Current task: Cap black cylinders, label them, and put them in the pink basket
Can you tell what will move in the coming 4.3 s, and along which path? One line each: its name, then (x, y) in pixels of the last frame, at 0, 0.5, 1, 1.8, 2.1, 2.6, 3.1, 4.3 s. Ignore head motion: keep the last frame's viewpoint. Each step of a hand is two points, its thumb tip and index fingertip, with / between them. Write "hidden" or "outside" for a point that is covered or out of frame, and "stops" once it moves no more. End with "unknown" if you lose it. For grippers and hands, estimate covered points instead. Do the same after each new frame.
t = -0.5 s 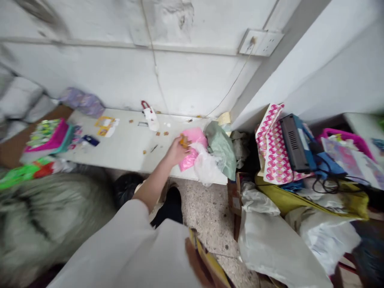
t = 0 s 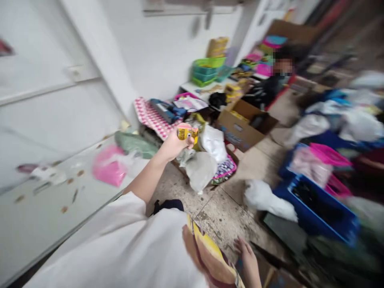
stack of yellow printed labels: (187, 134) (268, 182) (316, 160) (333, 127) (329, 115) (336, 105) (353, 88) (329, 60)
left hand: (195, 141)/(190, 131) (280, 185)/(266, 185) (325, 155)/(310, 158) (335, 127)/(328, 128) (332, 113)/(326, 115) (342, 104)/(334, 105) (358, 86)/(349, 87) (330, 58)/(326, 61)
right hand: (238, 231)/(235, 233) (280, 202)/(270, 198) (326, 160)/(312, 161) (339, 127)/(330, 129) (334, 114)/(328, 117) (338, 106)/(331, 109) (357, 87)/(349, 89) (331, 61)/(332, 62)

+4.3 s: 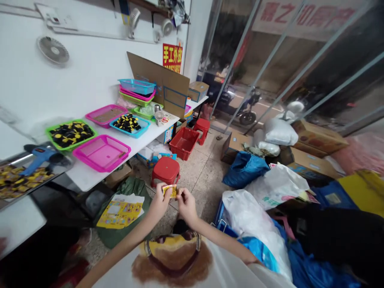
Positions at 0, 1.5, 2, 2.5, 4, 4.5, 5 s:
stack of yellow printed labels: (170, 191) hidden hidden (140, 135) hidden hidden (135, 145)
right hand: (176, 196)/(180, 199) (165, 130)/(167, 131) (151, 128)/(151, 129) (149, 130)/(148, 128) unknown

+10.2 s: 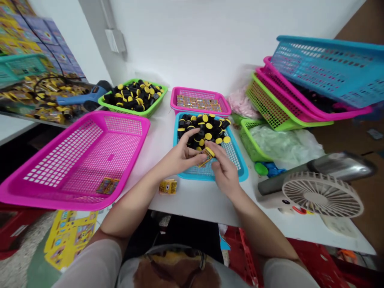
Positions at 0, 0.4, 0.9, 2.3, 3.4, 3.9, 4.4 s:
black cylinder with yellow cap: (208, 153) (208, 153) (194, 166) (97, 186) (89, 189) stops
left hand: (208, 157)/(200, 129) (210, 162)/(200, 134) (207, 179)/(213, 141) (97, 184)/(102, 181) unknown
right hand: (209, 163)/(203, 145) (201, 163)/(207, 148) (189, 176)/(195, 166) (190, 175)/(185, 173) (188, 171)/(184, 169) (186, 172)/(183, 170) (183, 176)/(173, 171)

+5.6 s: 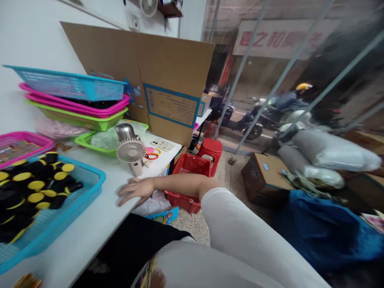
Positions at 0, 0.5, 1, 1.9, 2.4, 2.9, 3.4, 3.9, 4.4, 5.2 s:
stack of yellow printed labels: (27, 282) (27, 282) (27, 282) outside outside (45, 282) outside outside outside outside
black cylinder with yellow cap: hidden hidden hidden hidden hidden hidden hidden (56, 200) (59, 199) (50, 182)
yellow printed label sleeve: hidden hidden hidden hidden hidden hidden hidden hidden (40, 235) (10, 212)
right hand: (135, 206)/(122, 205) (138, 200)/(121, 205) (143, 212)/(125, 211) outside (32, 241)/(10, 233) (65, 220)/(29, 226) (52, 207)/(47, 209) (47, 207)/(40, 210) (50, 204)/(44, 208) (40, 189)/(31, 181)

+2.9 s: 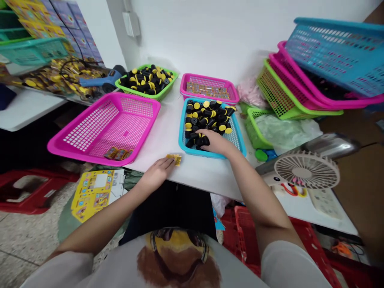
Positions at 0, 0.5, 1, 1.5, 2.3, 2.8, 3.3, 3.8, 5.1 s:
stack of yellow printed labels: (175, 159) (170, 146) (170, 142) stops
black cylinder with yellow cap: hidden hidden (213, 135) (217, 137) (227, 124) (234, 131) (223, 135) (221, 137) (215, 136)
yellow printed label sleeve: hidden hidden hidden (199, 146) (204, 123) (217, 146) (214, 138) (211, 138) (209, 139)
left hand: (167, 168)/(176, 162) (169, 153)/(172, 152) (169, 150)/(170, 147) (195, 145)/(197, 145) (210, 120)/(203, 120) (213, 147)/(215, 135) (214, 141)/(211, 119) (216, 146)/(212, 121) (220, 143)/(207, 125)
right hand: (202, 147)/(195, 134) (209, 137)/(207, 134) (209, 134)/(205, 132) (213, 135)/(209, 133) (221, 123)/(223, 114) (238, 131)/(237, 126) (225, 137)/(230, 138) (220, 142)/(223, 134) (207, 147)/(214, 132)

